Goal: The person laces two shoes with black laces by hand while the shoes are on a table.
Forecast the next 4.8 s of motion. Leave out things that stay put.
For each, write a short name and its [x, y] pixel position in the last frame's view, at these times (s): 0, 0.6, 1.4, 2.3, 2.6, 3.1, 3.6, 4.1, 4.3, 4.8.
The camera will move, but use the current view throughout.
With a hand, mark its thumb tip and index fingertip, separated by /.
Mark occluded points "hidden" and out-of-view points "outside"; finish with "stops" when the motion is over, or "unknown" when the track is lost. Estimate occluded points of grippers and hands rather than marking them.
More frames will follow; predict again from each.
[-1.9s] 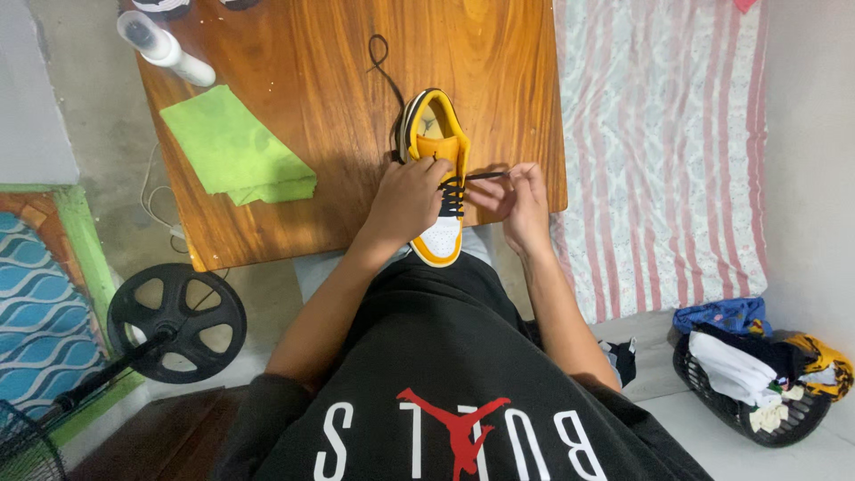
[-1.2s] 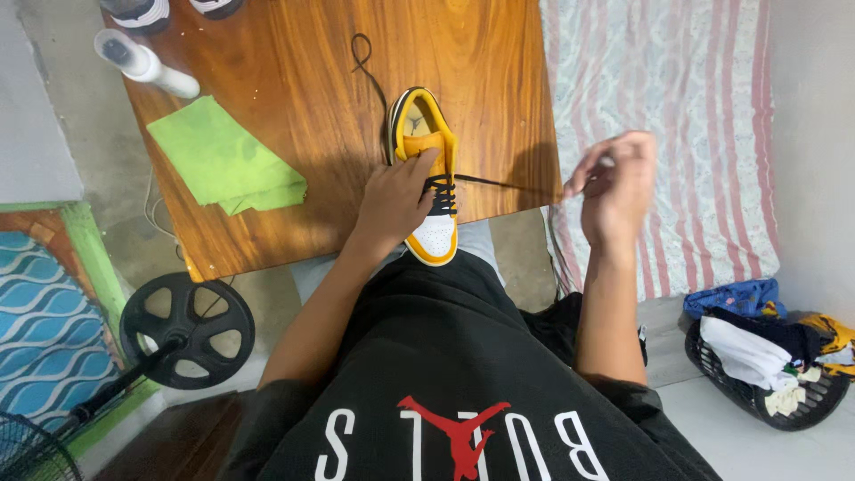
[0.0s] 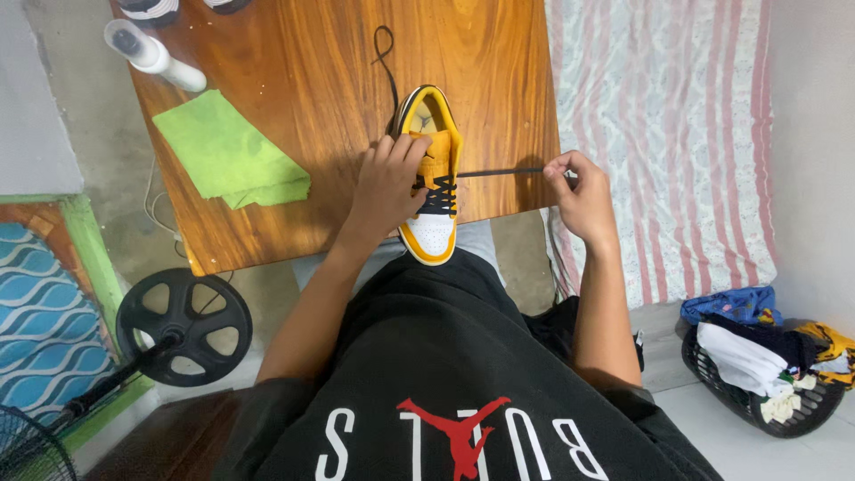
yellow, white and black sneaker: [430, 174] [413, 177] [406, 183] stops
black shoelace: [441, 190] [425, 194] [416, 199] [414, 202] [411, 197] [414, 201] [410, 201] stops
left hand: [424, 192]/[429, 144] [398, 186]/[411, 138] [408, 158]/[394, 140] [466, 221]/[462, 209] [456, 202]/[456, 198] [402, 188]/[379, 187] [398, 185]/[384, 182] [391, 185]/[384, 180] [392, 185]/[385, 181] [385, 177]/[385, 173]
right hand: [549, 167]/[549, 171] [534, 162]/[539, 165] [550, 168]/[551, 120] [463, 195]/[479, 121] [458, 197]/[474, 136] [454, 173]/[454, 163] [408, 176]/[408, 170] [401, 175]/[402, 172] stops

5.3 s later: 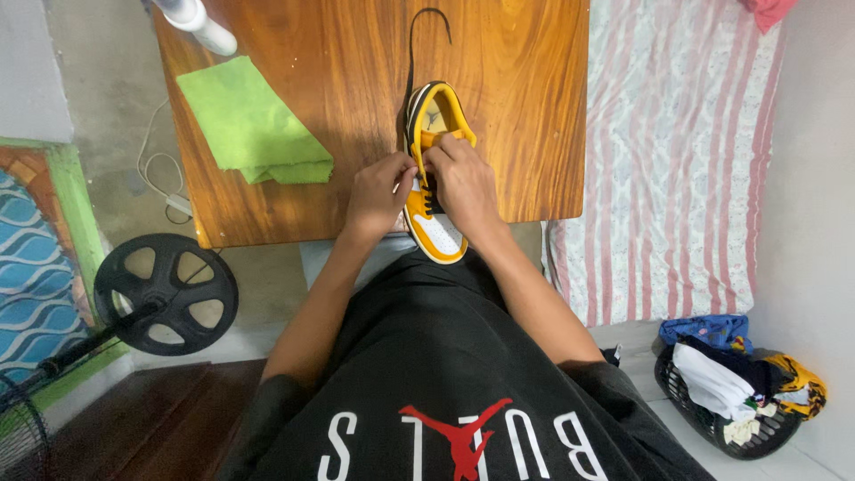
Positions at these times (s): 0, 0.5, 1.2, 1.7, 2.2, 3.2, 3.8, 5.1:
yellow, white and black sneaker: [436, 172] [434, 173] [434, 175] [436, 173] [440, 171] [434, 177] [431, 175] [419, 181]
black shoelace: [430, 194] [426, 180] [437, 187] [440, 186] [456, 195] [440, 191] [395, 174] [429, 197]
left hand: [414, 168]/[411, 165] [293, 150]/[290, 152] [394, 171]/[383, 175] [359, 175]/[347, 159] [462, 171]/[459, 165] [398, 174]/[386, 184] [351, 176]/[350, 191] [399, 175]/[394, 151]
right hand: [432, 165]/[431, 164] [435, 180]/[444, 174] [446, 177]/[452, 166] [477, 183]/[462, 150] [462, 181]/[468, 168] [462, 183]/[463, 176] [414, 190]/[414, 177] [446, 212]/[448, 206]

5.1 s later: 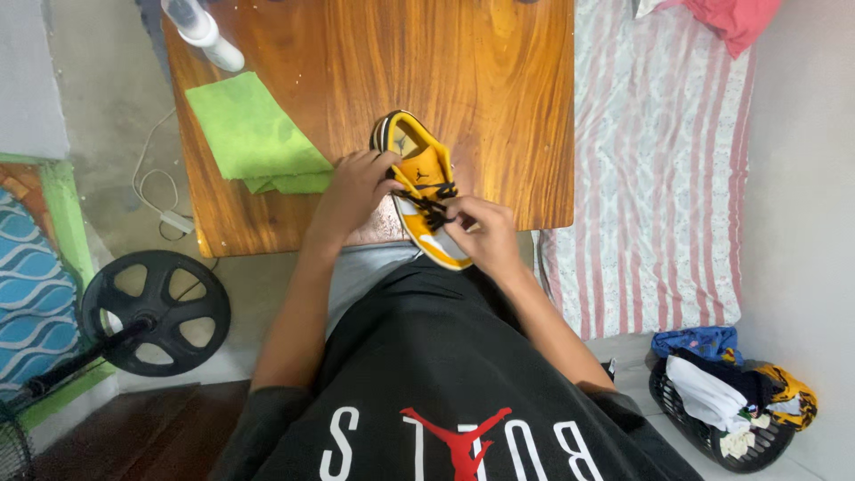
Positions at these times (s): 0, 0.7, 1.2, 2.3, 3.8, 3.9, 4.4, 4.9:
yellow, white and black sneaker: [421, 190] [409, 179] [409, 179] [411, 173] [418, 181] stops
left hand: [402, 185]/[397, 162] [379, 170]/[378, 144] [414, 201]/[416, 182] [444, 266]/[438, 250] [423, 171]/[420, 176] [428, 171]/[423, 174] [434, 173]/[425, 170] [426, 164]/[414, 171]
right hand: [447, 220]/[449, 214] [606, 186]/[623, 168] [586, 158]/[608, 138] [496, 203]/[512, 182] [436, 181]/[440, 172] [436, 180]/[438, 170] [445, 164]/[442, 168] [558, 138]/[553, 143]

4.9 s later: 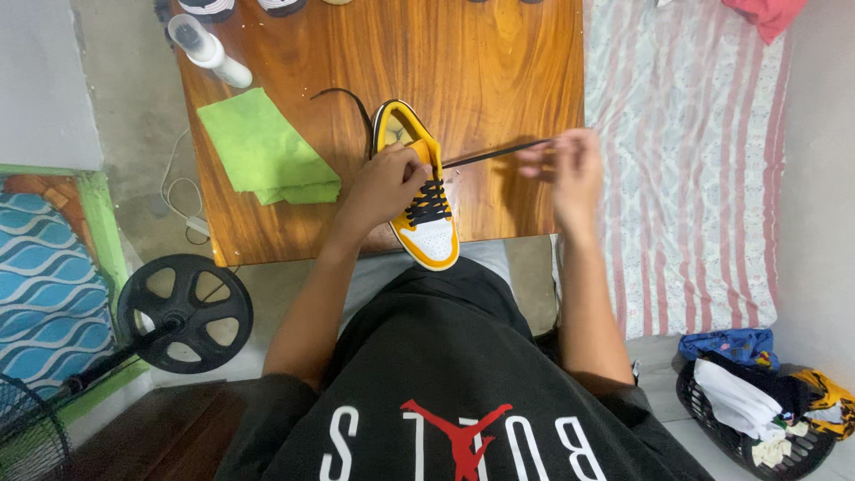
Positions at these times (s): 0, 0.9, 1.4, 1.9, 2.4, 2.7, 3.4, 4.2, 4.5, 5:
left hand: [427, 167]/[416, 174] [414, 184]/[416, 170] [409, 193]/[405, 167] [410, 191]/[405, 175] [408, 187]/[374, 140] [395, 189]/[377, 138] [439, 219]/[381, 154] [436, 209]/[399, 153] [444, 196]/[400, 148] [440, 196]/[401, 144]
right hand: [564, 137]/[559, 142] [483, 172]/[479, 153] [459, 171]/[457, 165] [433, 196]/[429, 165] [430, 184]/[442, 131] [441, 188]/[449, 141] [414, 161]/[420, 151] [416, 169]/[418, 160] [415, 167]/[422, 173] [426, 175]/[418, 169]

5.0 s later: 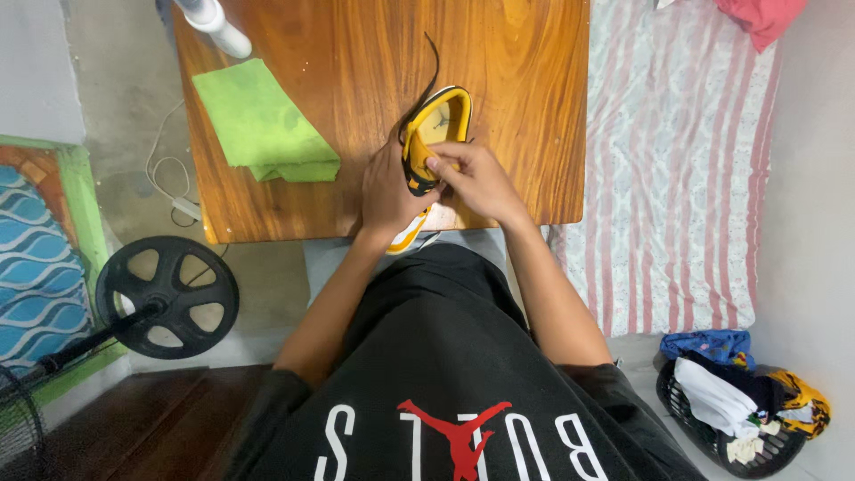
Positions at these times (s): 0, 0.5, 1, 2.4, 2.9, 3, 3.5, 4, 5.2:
left hand: [441, 187]/[403, 132] [415, 165]/[394, 121] [449, 159]/[436, 148] [443, 168]/[443, 159] [443, 171]/[444, 161] [443, 169]/[446, 157] [416, 157]/[404, 136] [411, 143]/[402, 134] [407, 140]/[403, 134]
right hand: [430, 164]/[421, 157] [511, 151]/[508, 130] [465, 176]/[462, 150] [599, 48]/[623, 16] outside [419, 19]/[421, 11] [435, 131]/[434, 126] [434, 119]/[435, 116] [424, 139]/[425, 136]

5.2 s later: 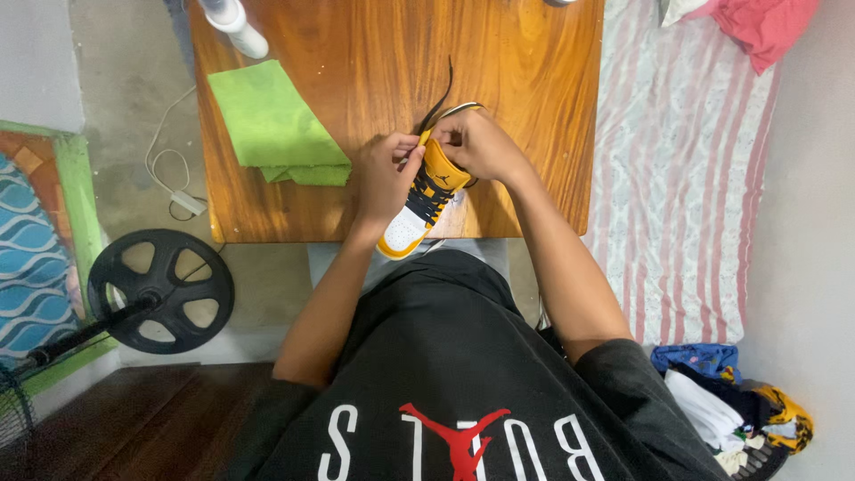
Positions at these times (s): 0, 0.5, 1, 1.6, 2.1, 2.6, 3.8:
left hand: [422, 147]/[418, 142] [422, 152]/[418, 143] [422, 154]/[420, 147] [422, 154]/[420, 150] [419, 150]/[420, 144] [378, 127]/[381, 133] [458, 180]/[457, 168]
right hand: [438, 147]/[439, 145] [442, 147]/[440, 149] [441, 157]/[436, 158] [438, 153]/[437, 158] [439, 153]/[440, 153] [446, 154]/[444, 153] [475, 183]/[474, 166]

